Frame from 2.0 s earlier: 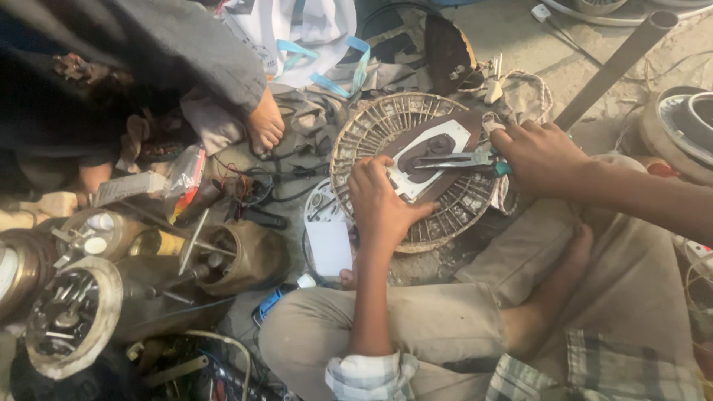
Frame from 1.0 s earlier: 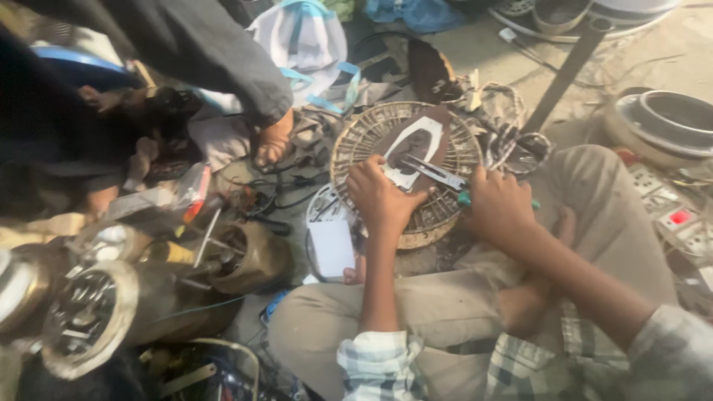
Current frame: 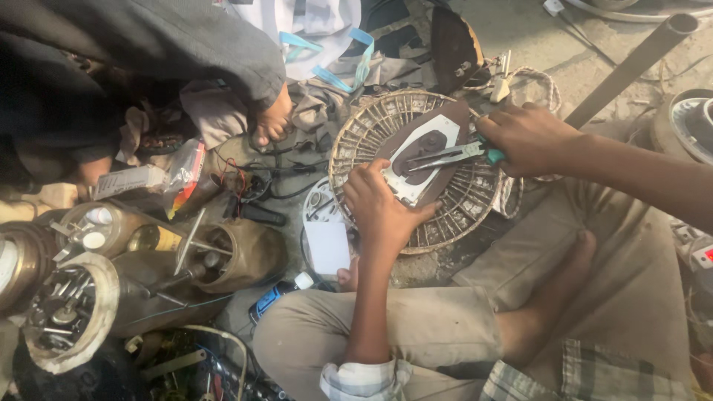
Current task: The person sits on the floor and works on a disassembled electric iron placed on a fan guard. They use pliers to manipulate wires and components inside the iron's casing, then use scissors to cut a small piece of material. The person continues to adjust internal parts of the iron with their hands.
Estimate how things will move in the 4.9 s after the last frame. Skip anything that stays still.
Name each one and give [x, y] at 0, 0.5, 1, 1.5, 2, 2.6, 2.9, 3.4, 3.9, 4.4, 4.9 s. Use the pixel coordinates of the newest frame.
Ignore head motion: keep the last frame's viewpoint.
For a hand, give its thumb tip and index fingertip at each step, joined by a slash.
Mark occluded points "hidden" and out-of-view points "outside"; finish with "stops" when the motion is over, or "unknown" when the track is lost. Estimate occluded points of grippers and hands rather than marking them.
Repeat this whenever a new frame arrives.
green-handled long-nose pliers: [474, 150] [475, 172] [476, 196] [504, 172] [485, 107] [481, 104] [480, 102] [489, 108] [533, 121] [601, 320] [569, 320]
brown iron soleplate with white insert: [424, 150] [424, 157] [427, 158] [426, 161] [427, 159] [427, 157] [428, 160] [428, 158] [429, 161] [431, 161] [443, 152]
left hand: [434, 204]/[383, 161] [432, 204]/[380, 164] [439, 204]/[385, 170] [431, 210]/[384, 162] [422, 211]/[378, 147] [428, 214]/[378, 146] [435, 208]/[383, 145] [434, 201]/[381, 145] [433, 205]/[376, 142] [427, 195]/[388, 151] [436, 155]/[427, 152]
right hand: [500, 162]/[489, 131] [501, 193]/[501, 163] [490, 220]/[502, 191] [529, 196]/[531, 154] [511, 105]/[488, 84] [505, 101]/[479, 82] [500, 98]/[478, 83] [517, 105]/[498, 88] [553, 134]/[543, 100] [605, 326]/[593, 300] [603, 351]/[582, 300]

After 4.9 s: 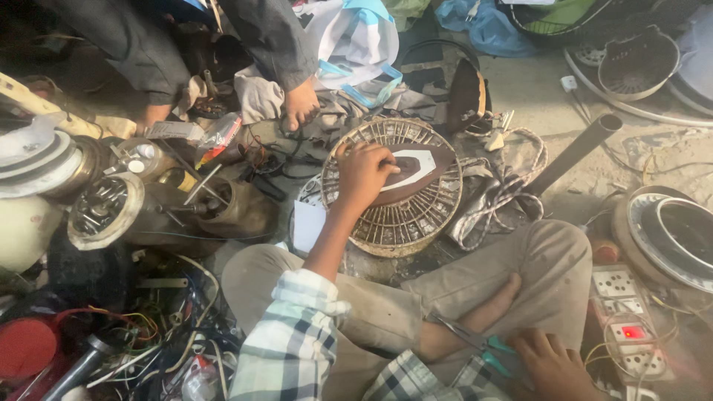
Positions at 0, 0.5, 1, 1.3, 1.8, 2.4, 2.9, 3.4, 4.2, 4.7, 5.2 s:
green-handled long-nose pliers: [486, 345] [481, 343] [482, 348] [485, 350] [465, 330] stops
brown iron soleplate with white insert: [407, 170] [407, 168] [407, 164] [403, 155] [398, 174] [379, 168] [380, 175] stops
small white insulating piece: hidden hidden hidden hidden hidden [344, 153] [290, 181] [301, 179] [298, 177] [318, 176] [341, 181]
left hand: [397, 170]/[391, 166] [395, 166]/[389, 167] [387, 160]/[385, 162] [382, 151]/[378, 152] [377, 171]/[377, 172] [352, 152]/[349, 148] [291, 179]/[287, 179] [300, 180]/[296, 179] [299, 178]/[295, 177] [319, 176]/[315, 173] [341, 183]/[333, 173]
right hand: [509, 382]/[505, 334] [499, 383]/[499, 332] [500, 387]/[500, 335] [501, 391]/[500, 336] [492, 275]/[490, 254] [440, 192]/[443, 175] [445, 190]/[444, 182] [421, 197]/[426, 200] [406, 196]/[411, 192] [406, 193]/[412, 190] [406, 192]/[403, 175]

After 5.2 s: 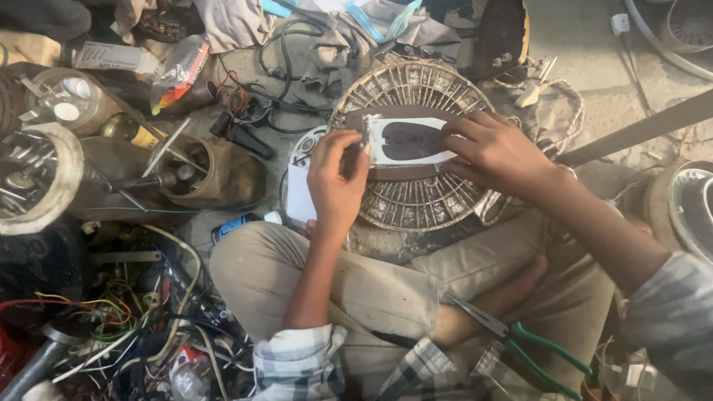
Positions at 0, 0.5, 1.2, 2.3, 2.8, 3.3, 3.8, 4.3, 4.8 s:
green-handled long-nose pliers: [510, 336] [510, 336] [510, 336] [510, 336] [510, 336] [510, 336] [510, 336] [522, 356] hidden
small white insulating piece: [367, 148] [359, 146] [321, 137] [329, 139] [329, 139] [330, 140] [324, 138] [299, 157] [320, 159]
left hand: [366, 151]/[357, 137] [358, 148]/[349, 135] [319, 140]/[325, 139] [327, 140]/[327, 138] [329, 139]/[327, 137] [328, 141]/[327, 138] [324, 138]/[325, 136] [299, 159]/[293, 153] [319, 161]/[317, 158]
right hand: [449, 168]/[448, 146] [453, 172]/[450, 154] [436, 135]/[432, 121] [385, 117]/[381, 108] [392, 120]/[382, 114] [399, 114]/[382, 111] [499, 236]/[495, 214] [496, 342]/[494, 320] [627, 335]/[640, 319]

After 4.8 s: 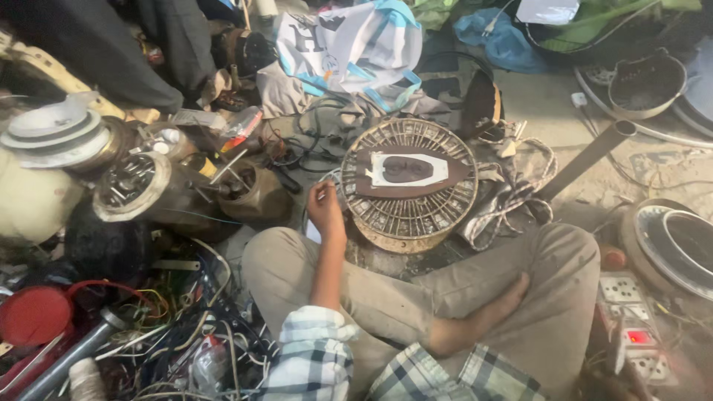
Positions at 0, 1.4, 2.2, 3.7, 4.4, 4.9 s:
small white insulating piece: [331, 184] [371, 155] [364, 158] [356, 157] [360, 166] [362, 173]
left hand: [330, 184]/[329, 183] [373, 159]/[366, 157] [358, 154]/[355, 155] [350, 154]/[347, 158] [331, 154]/[333, 146] [362, 179]/[352, 167]
right hand: [613, 349]/[625, 335] [507, 313]/[511, 293] [500, 296]/[502, 282] [358, 151]/[352, 148] [517, 277]/[511, 262] [525, 305]/[526, 289]

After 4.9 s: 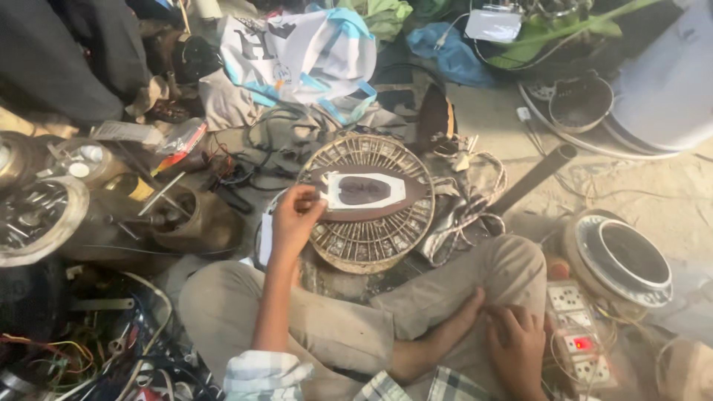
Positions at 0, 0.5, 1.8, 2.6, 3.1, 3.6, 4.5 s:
small white insulating piece: [323, 196] [329, 193] [328, 194] [342, 207] [344, 294] [347, 378] [326, 352]
left hand: [323, 203]/[312, 190] [334, 198]/[321, 197] [321, 200]/[323, 196] [339, 211]/[338, 207] [395, 366]/[368, 345] [361, 388]/[322, 354] [328, 361]/[317, 353]
right hand: [491, 325]/[492, 309] [495, 314]/[497, 307] [497, 315]/[497, 305] [494, 317]/[497, 303] [399, 353]/[388, 334] [356, 362]/[350, 358] [348, 306]/[344, 303]

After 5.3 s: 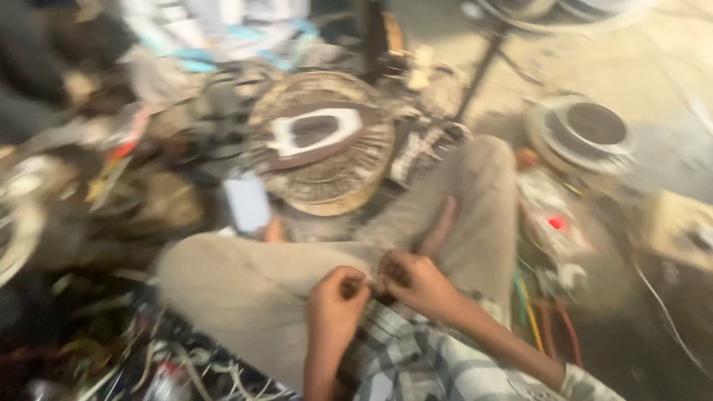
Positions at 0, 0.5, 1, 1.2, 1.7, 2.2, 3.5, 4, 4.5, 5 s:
small white insulating piece: [350, 275] [368, 261] [360, 255] [348, 261] [278, 265] [263, 267] [335, 197] [297, 184] stops
red-handled scissors: hidden hidden hidden hidden hidden hidden [426, 138] [428, 174] [419, 175] [468, 304]
left hand: [366, 284]/[361, 278] [371, 263]/[367, 261] [359, 256]/[357, 254] [350, 261]/[347, 259] [277, 271]/[272, 265] [264, 270]/[255, 264] [335, 199]/[336, 194] [279, 187]/[292, 182] [295, 190]/[292, 179] [295, 191]/[292, 183]
right hand: [388, 278]/[385, 269] [564, 330]/[569, 337] [534, 341]/[535, 347] [503, 300]/[502, 295] [478, 296]/[485, 281] [481, 282]/[497, 279] [430, 146]/[432, 133] [491, 137]/[493, 143] [444, 188]/[448, 172] [469, 284]/[472, 274]

